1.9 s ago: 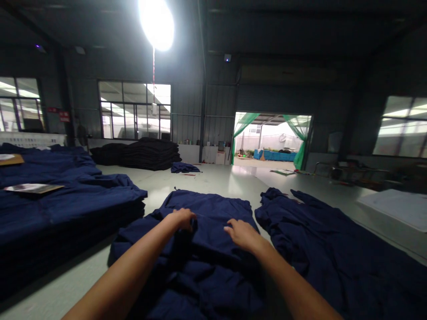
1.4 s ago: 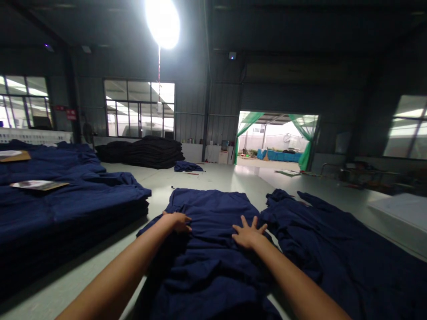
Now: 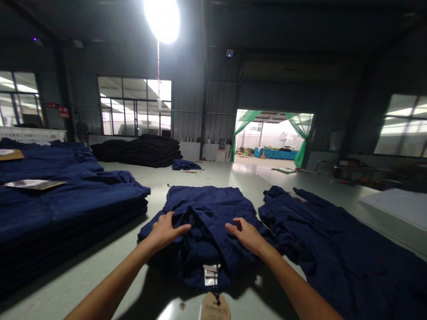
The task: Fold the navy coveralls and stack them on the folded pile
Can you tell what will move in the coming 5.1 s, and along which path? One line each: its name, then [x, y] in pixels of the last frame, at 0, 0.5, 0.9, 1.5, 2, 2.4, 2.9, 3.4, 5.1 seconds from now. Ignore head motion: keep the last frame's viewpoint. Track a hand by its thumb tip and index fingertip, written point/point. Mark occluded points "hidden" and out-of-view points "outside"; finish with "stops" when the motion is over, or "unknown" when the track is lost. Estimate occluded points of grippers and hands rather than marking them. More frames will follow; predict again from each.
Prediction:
navy coverall with hang tag: [206, 233] [206, 233] [209, 227] [209, 230] [210, 230] [209, 228] [209, 227] [210, 226] [203, 247]
left hand: [185, 226]/[173, 214] [168, 242]/[175, 240] [176, 229]/[180, 220] [181, 247]/[186, 239] [198, 250]/[201, 252] [208, 271]/[207, 255] [204, 245]/[205, 248] [201, 252]/[205, 242] [146, 234]/[163, 234]
right hand: [226, 226]/[232, 220] [250, 237]/[239, 219] [265, 230]/[256, 221] [261, 237]/[252, 234] [241, 257]/[241, 252] [223, 253]/[220, 241] [222, 254]/[219, 246] [226, 242]/[221, 236] [274, 224]/[264, 224]

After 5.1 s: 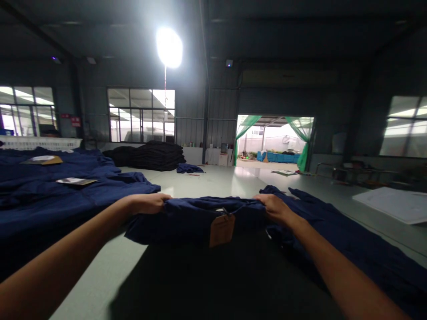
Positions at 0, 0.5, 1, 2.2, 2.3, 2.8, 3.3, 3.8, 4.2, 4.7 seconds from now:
navy coverall with hang tag: [204, 220] [201, 226] [205, 230] [207, 226] [207, 225] [206, 225] [205, 226] [205, 227] [205, 226] [205, 224]
right hand: [256, 206]/[250, 207] [236, 196]/[234, 200] [234, 207]/[231, 208] [212, 201]/[210, 199] [213, 198]/[210, 195] [208, 197]/[205, 194] [206, 201]/[206, 205] [213, 202]/[210, 206] [215, 202]/[210, 203] [217, 202]/[215, 201]

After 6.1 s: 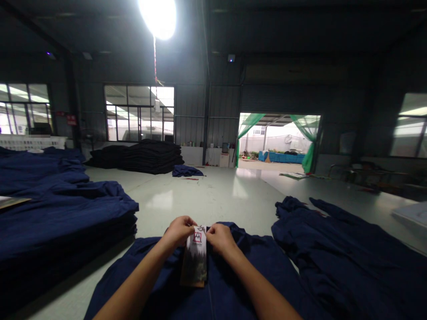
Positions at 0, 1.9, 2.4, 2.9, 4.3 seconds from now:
navy coverall with hang tag: [206, 280] [202, 297] outside [175, 318] outside
left hand: [191, 231]/[196, 228] [143, 263]/[145, 246] [136, 272]/[135, 267] [92, 262]/[98, 246] outside
right hand: [207, 234]/[206, 239] [246, 251]/[245, 236] unknown

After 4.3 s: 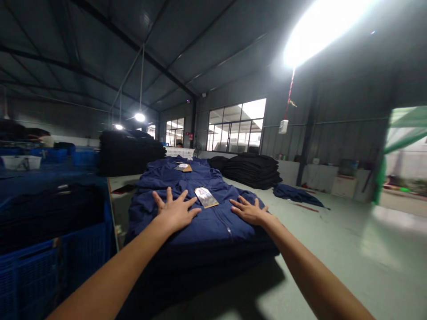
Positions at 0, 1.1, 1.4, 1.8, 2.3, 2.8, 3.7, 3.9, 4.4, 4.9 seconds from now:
navy coverall with hang tag: [204, 216] [214, 203] stops
left hand: [197, 208]/[194, 199] [290, 260]/[285, 245] outside unknown
right hand: [231, 208]/[232, 201] [290, 241]/[283, 230] outside unknown

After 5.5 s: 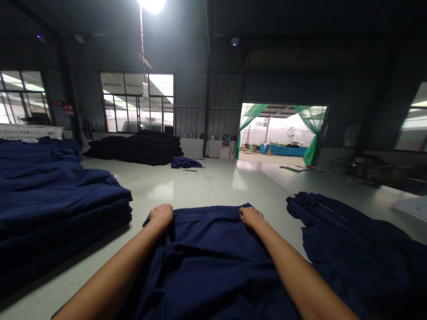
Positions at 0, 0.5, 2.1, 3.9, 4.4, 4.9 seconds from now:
navy coverall: [210, 262] [213, 252] [210, 275] [216, 276] [206, 267] [214, 273]
left hand: [168, 216]/[169, 216] [192, 215]/[188, 199] [160, 230]/[160, 233] [151, 257]/[155, 253] [150, 220]/[162, 209] [173, 247]/[168, 251]
right hand: [243, 216]/[241, 215] [237, 211]/[241, 200] [203, 246]/[205, 231] [241, 222]/[242, 227] [236, 216]/[231, 196] [260, 218]/[246, 209]

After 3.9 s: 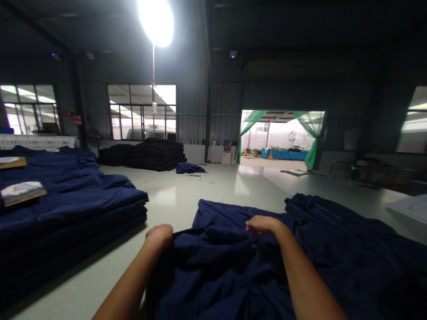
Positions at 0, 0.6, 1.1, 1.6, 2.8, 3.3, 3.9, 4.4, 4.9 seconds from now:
navy coverall: [223, 262] [215, 254] [222, 259] [222, 260] hidden [226, 265] [221, 262] [225, 263] [224, 264]
left hand: [169, 247]/[172, 243] [168, 216]/[177, 207] [188, 238]/[183, 241] [177, 237]/[173, 236] unknown
right hand: [244, 218]/[245, 223] [239, 212]/[234, 196] [259, 213]/[248, 207] [235, 236]/[236, 228] unknown

